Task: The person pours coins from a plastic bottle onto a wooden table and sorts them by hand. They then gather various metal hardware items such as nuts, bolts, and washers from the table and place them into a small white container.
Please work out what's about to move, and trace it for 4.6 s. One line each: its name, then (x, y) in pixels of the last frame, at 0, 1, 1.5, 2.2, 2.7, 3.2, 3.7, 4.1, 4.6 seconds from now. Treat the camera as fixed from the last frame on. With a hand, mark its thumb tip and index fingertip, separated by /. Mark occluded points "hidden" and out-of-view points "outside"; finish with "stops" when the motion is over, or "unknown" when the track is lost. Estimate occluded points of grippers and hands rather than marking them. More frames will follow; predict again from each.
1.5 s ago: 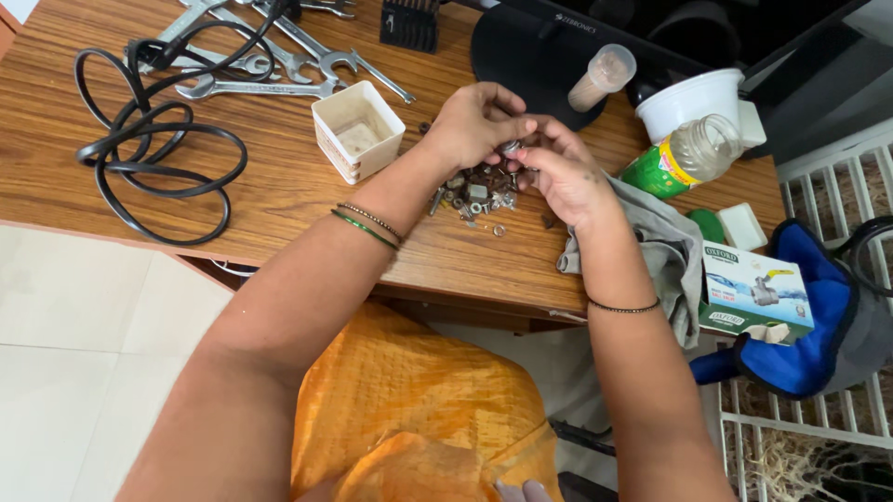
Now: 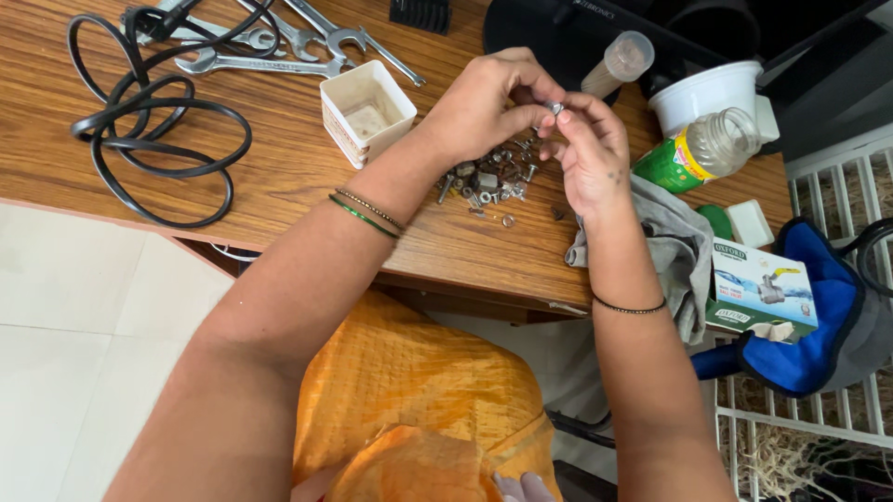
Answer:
small white plastic container: (367, 113) (367, 113) (367, 113) (367, 113) (380, 114) (392, 114) (392, 106) (384, 102) (376, 130)
small shiny metal fastener: (555, 109) (561, 105) (564, 108) (568, 112) (404, 103) hidden hidden hidden hidden
dark grey metal block: hidden hidden hidden hidden (485, 176) (488, 120) (390, 123) (392, 128) hidden
light grey metal block: (487, 180) (487, 180) (487, 180) (487, 180) (487, 180) (487, 180) (487, 180) (472, 143) (380, 144)
left hand: (551, 116)/(555, 97) (555, 111)/(560, 94) (552, 115)/(560, 98) (563, 118)/(569, 101) (414, 115)/(405, 87) (398, 163)/(350, 48) (395, 155)/(357, 40) (404, 145)/(341, 46) (389, 170)/(341, 77)
right hand: (565, 113)/(560, 102) (571, 117)/(562, 112) (574, 116)/(570, 111) (586, 103)/(556, 106) (487, 186)/(495, 165) (487, 140)/(491, 113) (469, 127)/(463, 101) (475, 158)/(462, 129) (449, 134)/(446, 112)

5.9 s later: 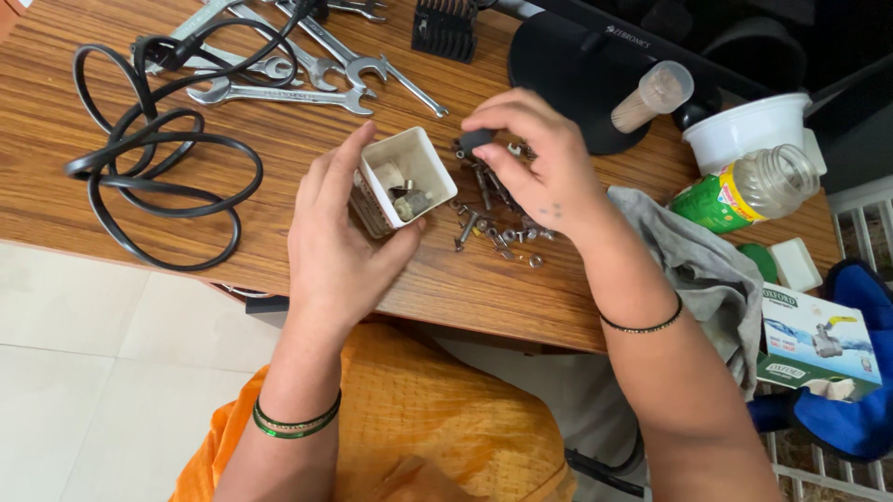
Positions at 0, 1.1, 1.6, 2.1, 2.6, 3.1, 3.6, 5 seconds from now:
small white plastic container: (400, 180) (407, 187) (411, 188) (421, 190) (415, 169) (441, 180) stops
light grey metal block: (413, 205) (417, 210) (424, 208) (431, 209) hidden hidden hidden hidden
small black block: (477, 139) (394, 191) (392, 187) (399, 187) (407, 181) (429, 186) (438, 190) (440, 194)
long silver bolt: hidden hidden (489, 236) (489, 236) (489, 198) (489, 148) (428, 179) (429, 183)
left hand: (416, 225)/(368, 125) (418, 233)/(378, 135) (420, 235)/(373, 137) (426, 240)/(375, 136) (437, 213)/(370, 127) (454, 230)/(390, 134) (457, 231)/(396, 139) (458, 238)/(398, 141)
right hand: (472, 156)/(463, 130) (486, 180)/(487, 167) (481, 181)/(471, 154) (486, 193)/(476, 162) (478, 190)/(474, 160) (504, 146)/(505, 115) (516, 162)/(517, 152) (511, 141)/(507, 107)

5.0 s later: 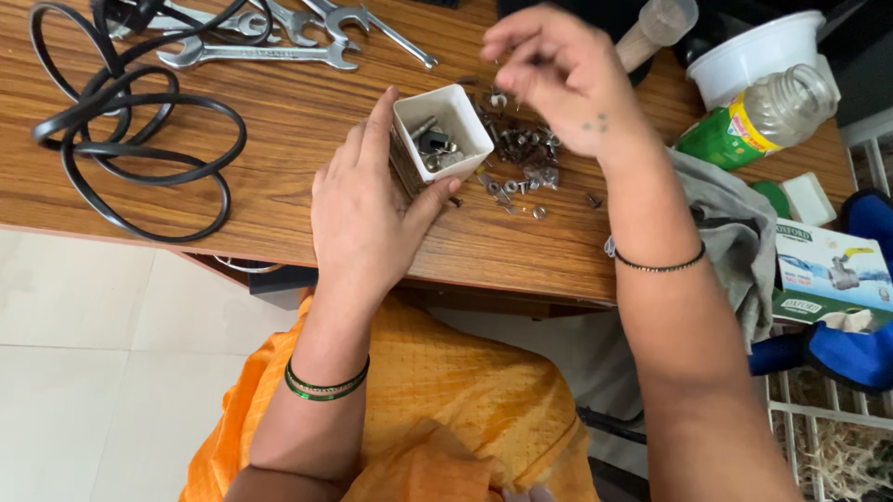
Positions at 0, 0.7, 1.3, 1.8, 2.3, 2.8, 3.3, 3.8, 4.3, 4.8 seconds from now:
right hand: (502, 83)/(495, 47) (505, 122)/(495, 106) (507, 76)/(499, 61) (473, 85)/(460, 63) (474, 128)/(459, 95) (478, 125)/(473, 107) (473, 136)/(470, 113) (513, 162)/(505, 122) (510, 111)/(518, 96) (512, 140)/(498, 113)

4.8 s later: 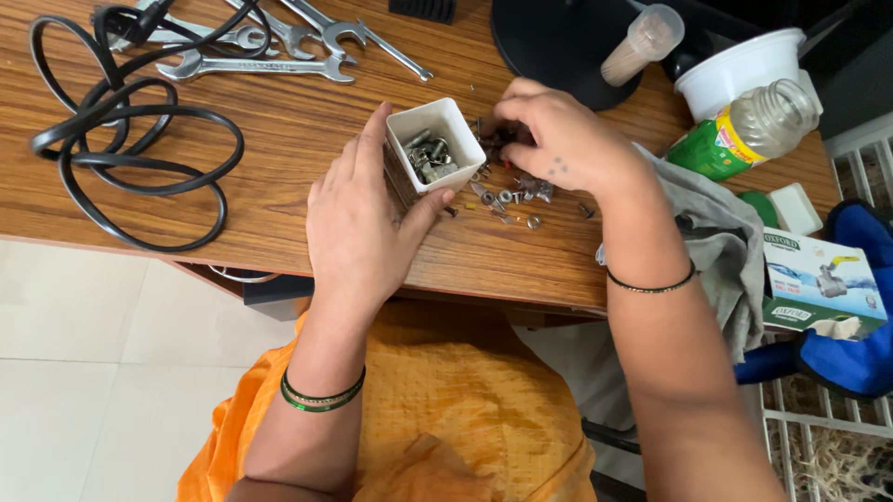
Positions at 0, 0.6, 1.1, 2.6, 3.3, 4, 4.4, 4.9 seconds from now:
right hand: (509, 155)/(495, 128) (507, 165)/(504, 144) (515, 112)/(521, 95) (505, 147)/(496, 129) (541, 107)/(540, 87) (518, 167)/(514, 150) (486, 130)/(495, 100) (505, 151)/(495, 130)

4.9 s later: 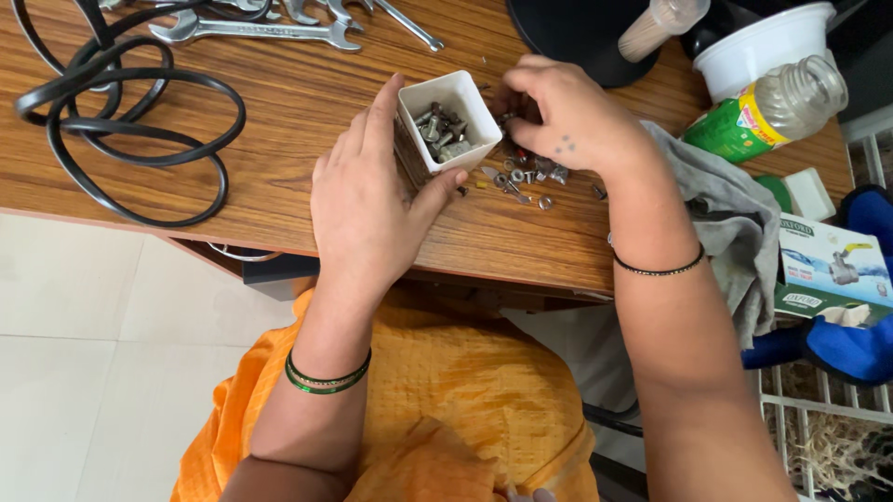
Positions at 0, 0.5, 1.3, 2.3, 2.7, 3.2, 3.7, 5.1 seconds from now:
right hand: (515, 129)/(505, 106) (525, 118)/(523, 83) (530, 124)/(520, 102) (510, 138)/(505, 109) (509, 95)/(513, 76) (505, 194)/(512, 105) (507, 150)/(523, 122) (526, 138)/(536, 119)

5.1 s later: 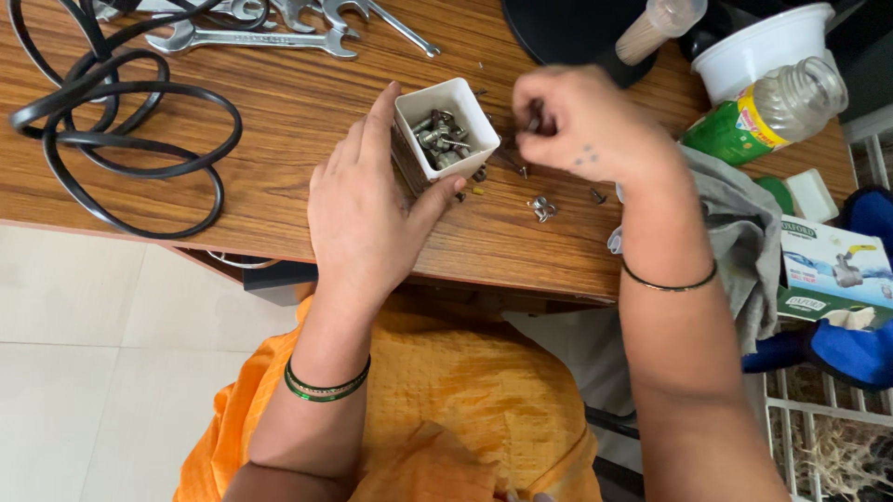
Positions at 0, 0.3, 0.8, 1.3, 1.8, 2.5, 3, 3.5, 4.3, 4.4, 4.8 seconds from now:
small white plastic container: (444, 132) (444, 133) (409, 112) (417, 118) (423, 121) (427, 122) (424, 122) (424, 123) (423, 119) (419, 116) (408, 117)
left hand: (463, 185)/(385, 83) (462, 186)/(388, 85) (428, 160)/(346, 69) (437, 164)/(355, 75) (441, 167)/(361, 78) (444, 170)/(366, 78) (442, 167)/(363, 76) (443, 169)/(364, 79) (435, 165)/(364, 72) (426, 163)/(360, 75) (444, 183)/(439, 146)
right hand: (521, 141)/(531, 122) (508, 140)/(508, 111) (459, 175)/(457, 122) (482, 157)/(476, 122) (496, 118)/(500, 99) (479, 170)/(481, 95) (463, 166)/(448, 91) (479, 161)/(473, 129) (555, 118)/(553, 87) (565, 182)/(560, 145) (533, 215)/(532, 193)

